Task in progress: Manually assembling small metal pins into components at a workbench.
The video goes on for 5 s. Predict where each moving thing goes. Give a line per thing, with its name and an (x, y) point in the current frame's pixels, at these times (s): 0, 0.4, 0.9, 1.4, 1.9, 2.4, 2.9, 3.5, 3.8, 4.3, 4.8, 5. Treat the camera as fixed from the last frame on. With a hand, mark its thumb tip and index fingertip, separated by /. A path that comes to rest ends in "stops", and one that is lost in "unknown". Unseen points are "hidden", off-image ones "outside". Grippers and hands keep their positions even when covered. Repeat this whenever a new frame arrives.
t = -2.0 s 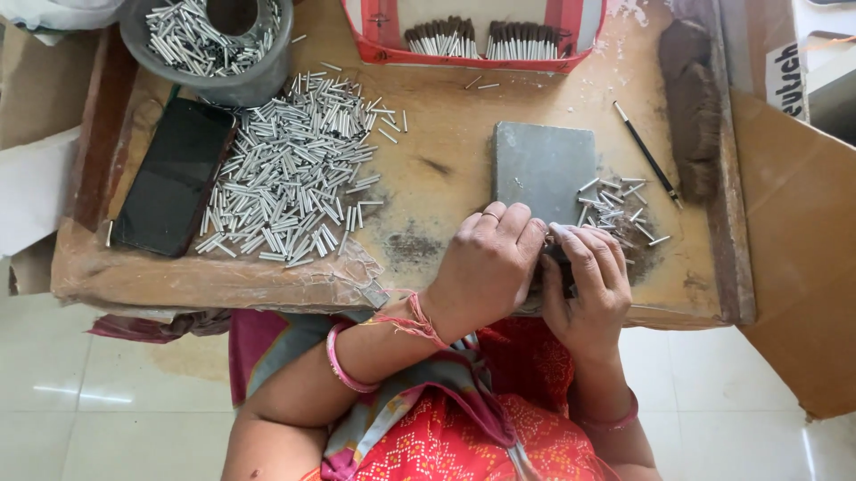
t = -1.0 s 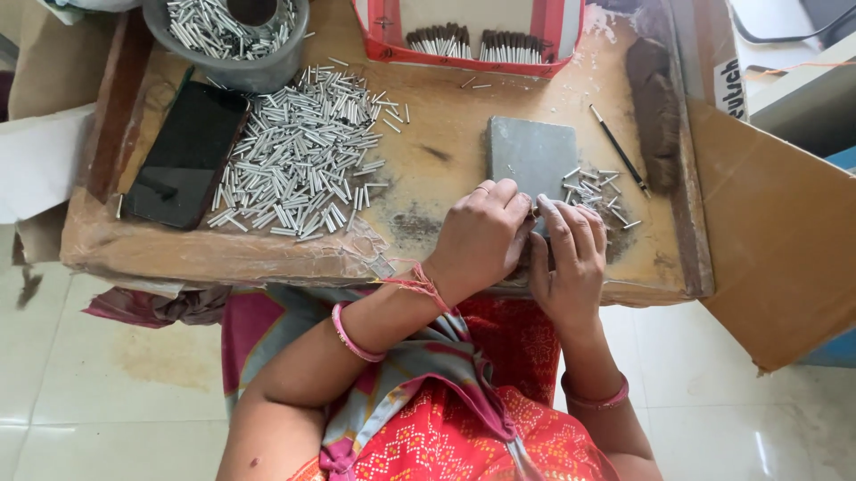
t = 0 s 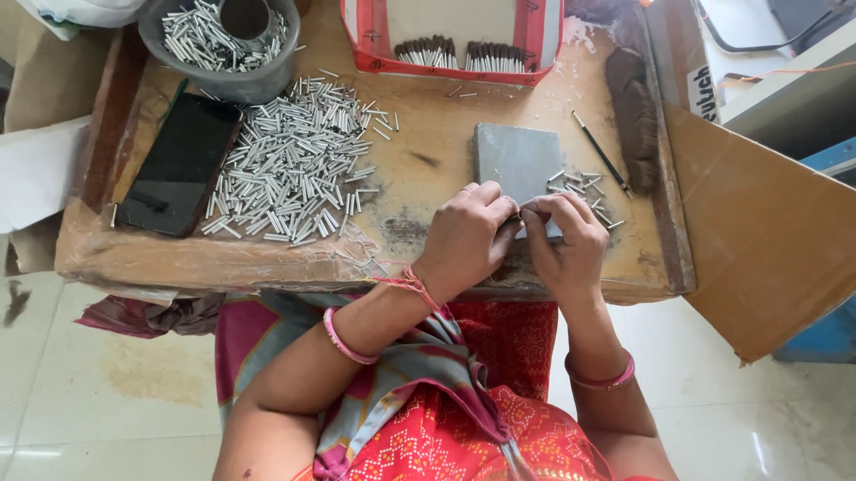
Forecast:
tuft of brown bristles: (519, 215) (536, 234) (507, 255) (482, 260) (459, 264) hidden hidden hidden hidden hidden hidden hidden
left hand: (515, 227)/(511, 213) (528, 251)/(531, 226) (484, 266)/(492, 253) (411, 238)/(412, 229) (442, 265)/(439, 262) (390, 240)/(401, 226) (396, 219)/(409, 201) (481, 274)/(494, 259) (487, 295)/(498, 268) (487, 287)/(482, 278) (495, 296)/(487, 288) (493, 297)/(485, 289)
right hand: (530, 210)/(533, 204) (556, 233)/(556, 228) (526, 255)/(530, 242) (494, 253)/(494, 241) (464, 282)/(468, 253) (476, 275)/(477, 268) (486, 269)/(491, 264) (507, 263)/(496, 265) (510, 289)/(499, 272) (519, 295)/(522, 288) stops

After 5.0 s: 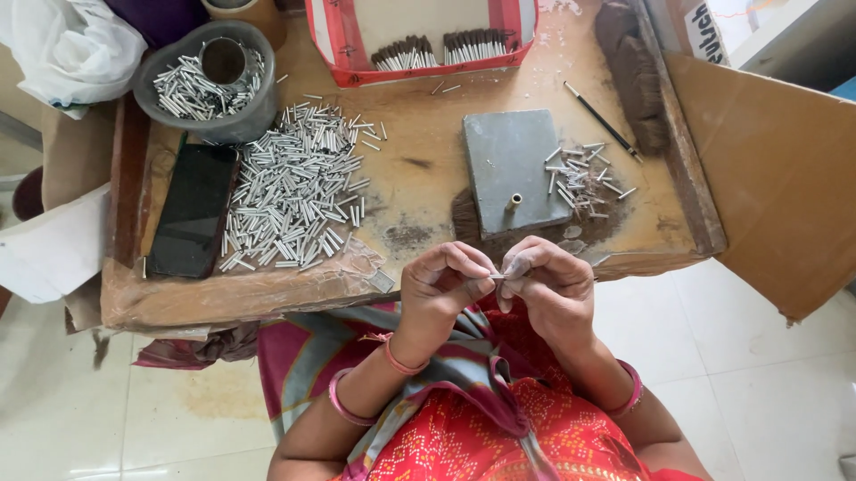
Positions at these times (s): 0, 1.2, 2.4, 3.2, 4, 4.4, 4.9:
left hand: (490, 285)/(480, 278) (491, 295)/(485, 286) (487, 277)/(481, 279) (479, 262)/(467, 197) (448, 183)/(465, 175) (448, 199)/(448, 195) (452, 240)/(450, 226)
right hand: (518, 280)/(517, 275) (516, 294)/(509, 281) (490, 274)/(495, 267) (505, 281)/(502, 272) (510, 201)/(504, 192) (465, 239)/(458, 218) (463, 236)/(459, 226)

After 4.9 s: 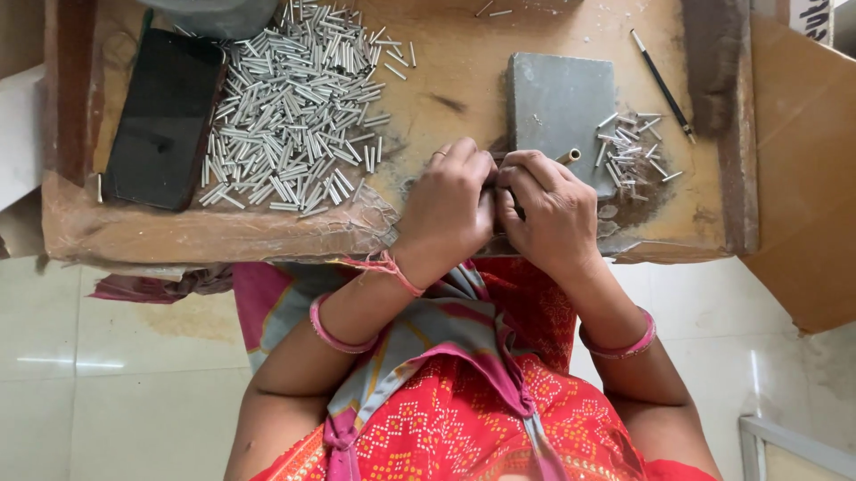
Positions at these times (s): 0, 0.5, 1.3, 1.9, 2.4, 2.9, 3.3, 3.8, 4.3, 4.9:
left hand: (487, 192)/(488, 175) (499, 232)/(519, 201) (486, 218)/(486, 213) (420, 176)/(432, 161) (496, 216)/(514, 203) (508, 239)/(523, 221) (510, 255)/(520, 238) (506, 240)/(499, 234) (507, 247)/(495, 241) (502, 251)/(493, 241)
right hand: (502, 189)/(500, 178) (529, 231)/(519, 220) (515, 233)/(522, 225) (511, 226)/(516, 219) (540, 222)/(531, 218) (538, 222)/(529, 222) (532, 257)/(529, 242) (547, 244)/(545, 232) (535, 249)/(532, 244) (529, 257)/(533, 241)

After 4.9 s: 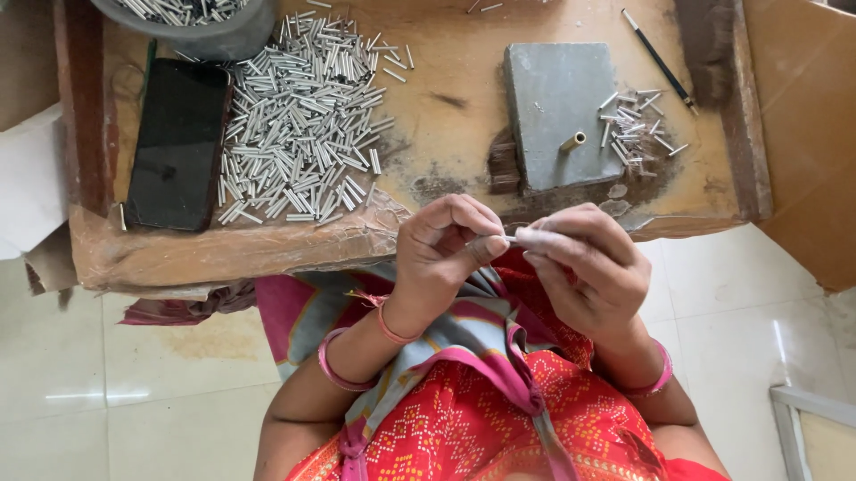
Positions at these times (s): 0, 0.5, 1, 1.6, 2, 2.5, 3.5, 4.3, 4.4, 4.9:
small silver metal tube: (510, 239) (511, 246) (515, 249) (524, 259) (542, 230) (600, 149) stops
left hand: (501, 244)/(492, 235) (508, 250)/(500, 248) (509, 252)/(499, 246) (525, 262)/(508, 255) (534, 230)/(524, 234) (509, 154)/(511, 128) (494, 151)/(498, 140) (536, 220)/(555, 178) (547, 233)/(562, 202) (533, 219)/(526, 219)
right hand: (528, 247)/(531, 231) (523, 248)/(531, 241) (524, 247)/(536, 241) (543, 254)/(549, 250) (550, 230)/(557, 230) (606, 144)/(626, 131) (505, 162)/(502, 143) (557, 204)/(551, 196) (561, 225)/(551, 213) (530, 233)/(551, 202)

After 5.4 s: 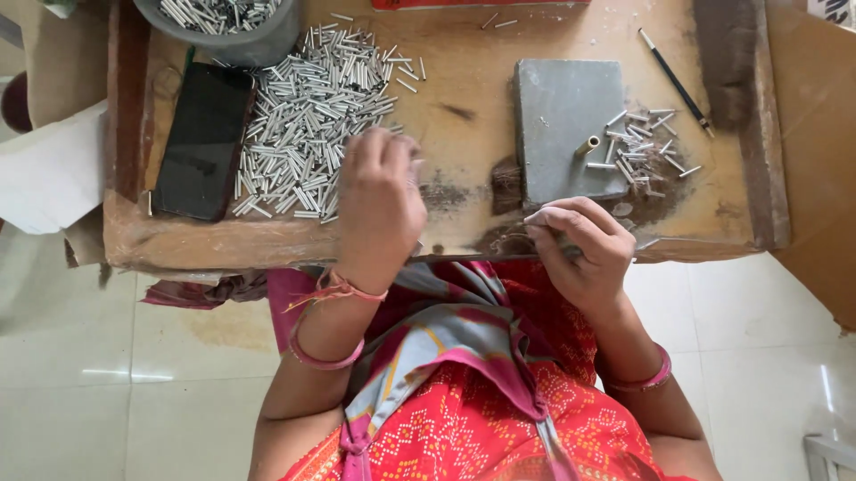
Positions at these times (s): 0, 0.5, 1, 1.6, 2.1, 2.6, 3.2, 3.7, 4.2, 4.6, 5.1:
small silver metal tube: hidden hidden hidden hidden (535, 249) (536, 260) (529, 259) (535, 269) stops
left hand: (419, 170)/(424, 156) (398, 170)/(405, 153) (531, 224)/(544, 214) (538, 277)/(541, 260) (524, 256)/(518, 246) (529, 265)/(518, 258) (521, 270)/(513, 261) (527, 268)/(518, 265) (524, 258)/(519, 269) (530, 268)/(521, 264) (531, 263)/(519, 261)
right hand: (535, 224)/(540, 217) (533, 217)/(540, 211) (568, 222)/(557, 220) (551, 284)/(544, 264) (566, 262)/(562, 256) (560, 264)/(557, 257) (542, 266)/(541, 253) (549, 268)/(555, 260) (552, 270)/(561, 260) (544, 265)/(550, 257) (543, 264)/(548, 256)

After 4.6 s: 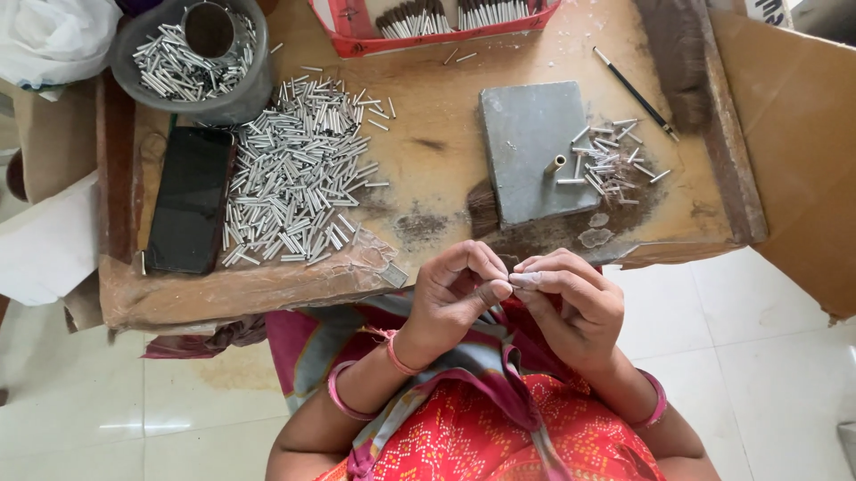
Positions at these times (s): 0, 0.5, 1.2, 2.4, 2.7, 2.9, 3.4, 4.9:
small silver metal tube: (511, 283) (513, 284) (514, 287) (516, 273) (515, 270) (514, 272) (515, 276) (531, 292)
left hand: (507, 289)/(498, 286) (508, 284)/(496, 283) (512, 288)/(501, 294) (511, 273)/(502, 281) (514, 275)/(502, 278) (514, 276)/(501, 277) (515, 281)/(501, 280) (530, 299)/(515, 296)
right hand: (519, 285)/(523, 278) (518, 284)/(521, 277) (518, 291)/(525, 280) (513, 276)/(517, 265) (518, 271)/(518, 258) (518, 272)/(518, 259) (520, 277)/(519, 264) (542, 295)/(542, 286)

